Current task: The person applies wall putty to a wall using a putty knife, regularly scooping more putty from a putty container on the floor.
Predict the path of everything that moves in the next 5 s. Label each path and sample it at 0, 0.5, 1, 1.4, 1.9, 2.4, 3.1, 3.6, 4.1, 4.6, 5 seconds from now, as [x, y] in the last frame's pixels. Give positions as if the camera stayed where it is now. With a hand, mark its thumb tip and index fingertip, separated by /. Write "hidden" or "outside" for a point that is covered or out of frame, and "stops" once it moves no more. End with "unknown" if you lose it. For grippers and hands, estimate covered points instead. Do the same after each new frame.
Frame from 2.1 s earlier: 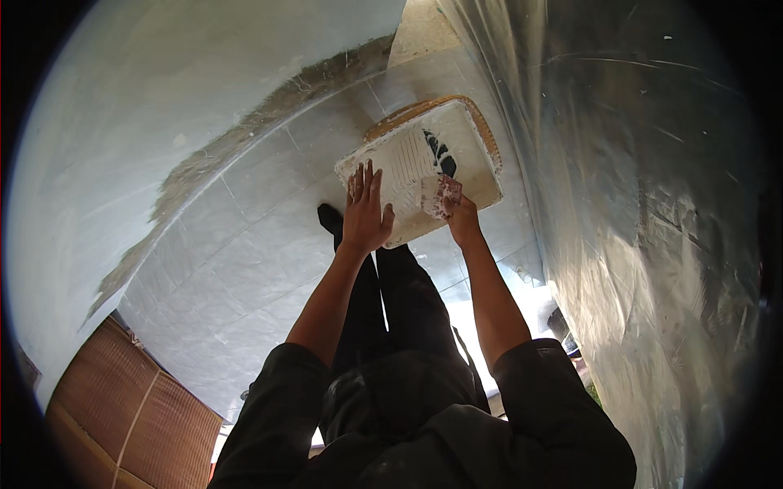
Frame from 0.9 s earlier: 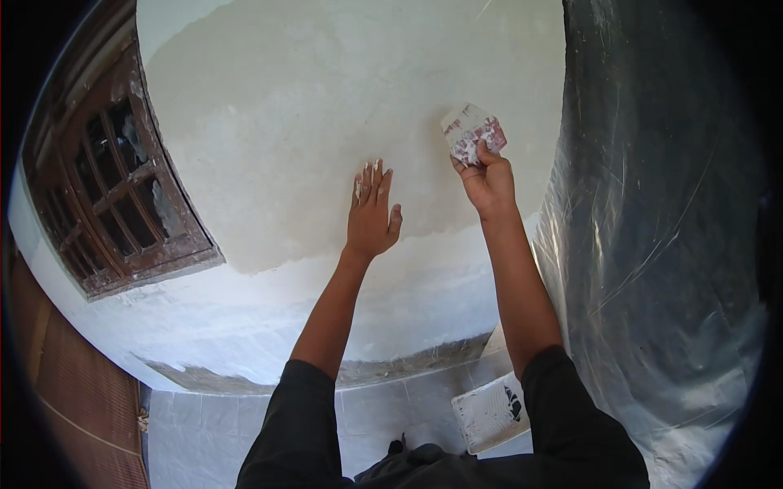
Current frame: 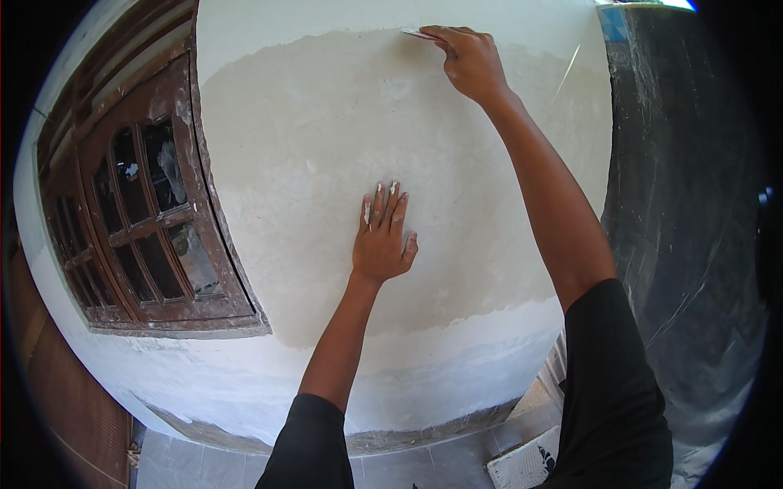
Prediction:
red putty knife smeared with putty: [422, 34] [429, 44] [431, 66] [428, 143] [439, 123] [423, 81] [439, 93] [542, 421] [564, 482] [561, 466] [556, 471]
left hand: [410, 233]/[402, 194] [411, 234]/[404, 195] [408, 233]/[402, 196] [405, 234]/[397, 196] [405, 233]/[398, 196] [406, 233]/[400, 195] [406, 236]/[400, 195] [486, 378]/[480, 348] outside/[515, 472] stops
right hand: [448, 54]/[424, 32] [455, 64]/[428, 42] [460, 87]/[429, 62] [457, 143]/[426, 124] [469, 132]/[441, 108] [453, 97]/[425, 74] [466, 114]/[443, 87] [543, 429]/[539, 423] [564, 485]/[562, 477] [559, 470]/[558, 464] [553, 478]/[555, 471]

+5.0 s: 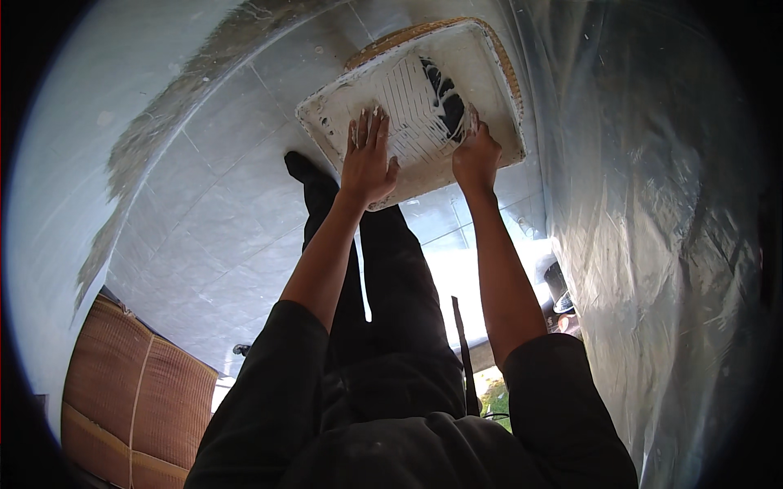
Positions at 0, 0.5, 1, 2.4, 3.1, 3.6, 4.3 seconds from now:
red putty knife smeared with putty: [472, 123] [396, 167] [446, 99] [416, 150] [441, 154] hidden hidden
left hand: [391, 159]/[384, 114] [369, 154]/[367, 116] unknown
right hand: [465, 139]/[469, 121] [402, 182]/[404, 159] [446, 127]/[444, 107] [423, 171]/[420, 147] [451, 164]/[438, 131] unknown

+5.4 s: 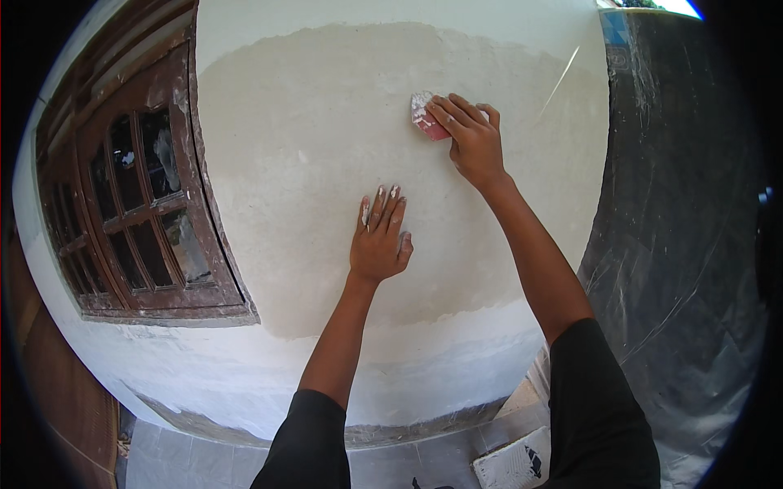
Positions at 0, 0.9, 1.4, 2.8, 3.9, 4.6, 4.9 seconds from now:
red putty knife smeared with putty: [431, 116] [449, 146] [455, 200] [438, 231] [415, 118] [402, 143] [443, 191]
left hand: [405, 235]/[402, 200] [402, 233]/[399, 199] [402, 234]/[399, 199] [377, 243]/[374, 208] stops
right hand: [459, 126]/[430, 104] [472, 162]/[446, 134] [478, 204]/[454, 179] [457, 239]/[436, 213] [442, 140]/[414, 109] [433, 162]/[403, 134] [463, 208]/[439, 181]

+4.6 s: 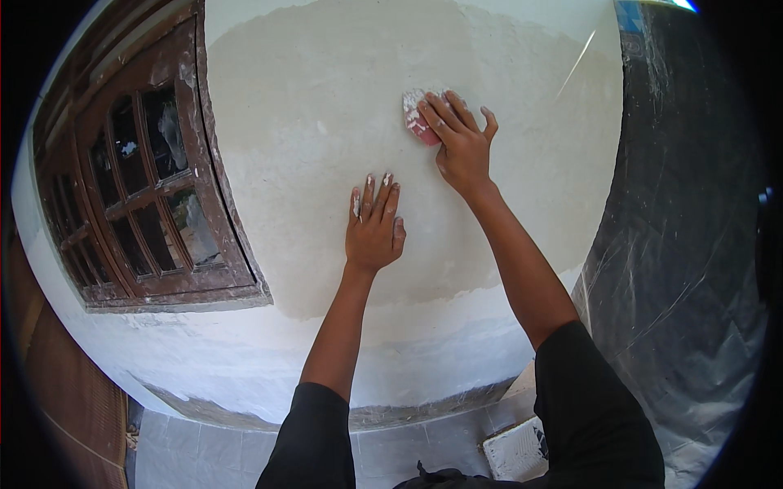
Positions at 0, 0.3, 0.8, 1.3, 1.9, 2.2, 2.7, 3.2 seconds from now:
red putty knife smeared with putty: [423, 116] [465, 166] [455, 204] [458, 69] [531, 395] [548, 433] [546, 450] [519, 470]
left hand: [398, 221]/[396, 185] [396, 217]/[393, 182] [393, 219]/[392, 184] [401, 222]/[395, 183] [484, 383]/[482, 352] [513, 442]/[510, 417] [517, 473]/[513, 452] [503, 475]/[505, 457]
right hand: [454, 137]/[425, 107] [484, 183]/[462, 155] [476, 211]/[454, 186] [486, 95]/[462, 60] [532, 404]/[529, 394] [550, 438]/[549, 430] [547, 454]/[546, 446] [524, 474]/[522, 463]

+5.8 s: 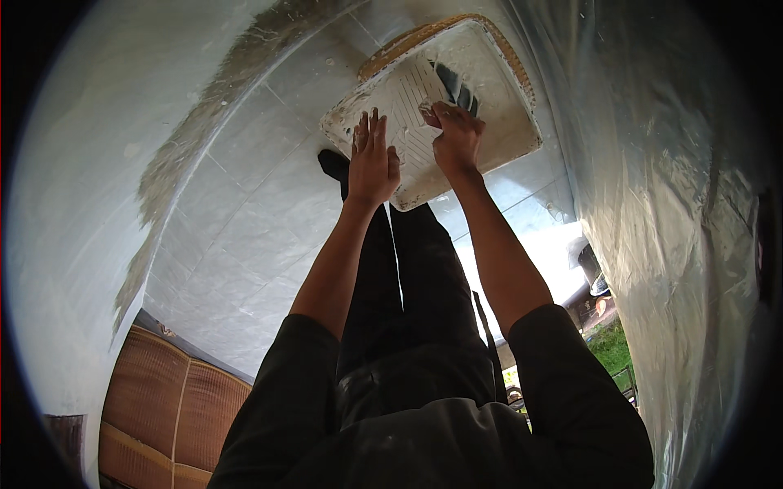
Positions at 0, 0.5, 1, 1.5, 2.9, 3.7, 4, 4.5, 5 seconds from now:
red putty knife smeared with putty: [432, 114] [433, 132] [434, 150] [434, 140] hidden hidden hidden hidden hidden
left hand: [389, 149]/[382, 115] [383, 157]/[378, 123] [385, 159]/[380, 125] [345, 152]/[328, 109] unknown
right hand: [446, 121]/[436, 104] [446, 139]/[436, 120] [444, 164]/[437, 141] [433, 146]/[429, 120] unknown

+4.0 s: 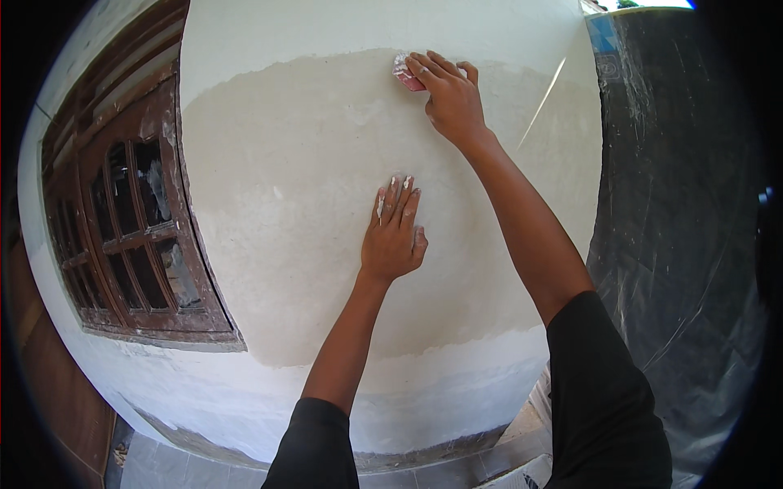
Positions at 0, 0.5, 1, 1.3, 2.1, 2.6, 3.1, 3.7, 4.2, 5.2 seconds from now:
red putty knife smeared with putty: [411, 72] [409, 77] [432, 70] [439, 144] [412, 70] [442, 154] [441, 213] [434, 237] [502, 419] outside
right hand: [437, 94]/[410, 64] [434, 100]/[406, 71] [455, 95]/[428, 63] [463, 151]/[436, 121] [440, 94]/[408, 62] [467, 168]/[435, 139] [465, 215]/[436, 189] [458, 251]/[433, 224] [508, 429]/[502, 417] outside/[538, 485]

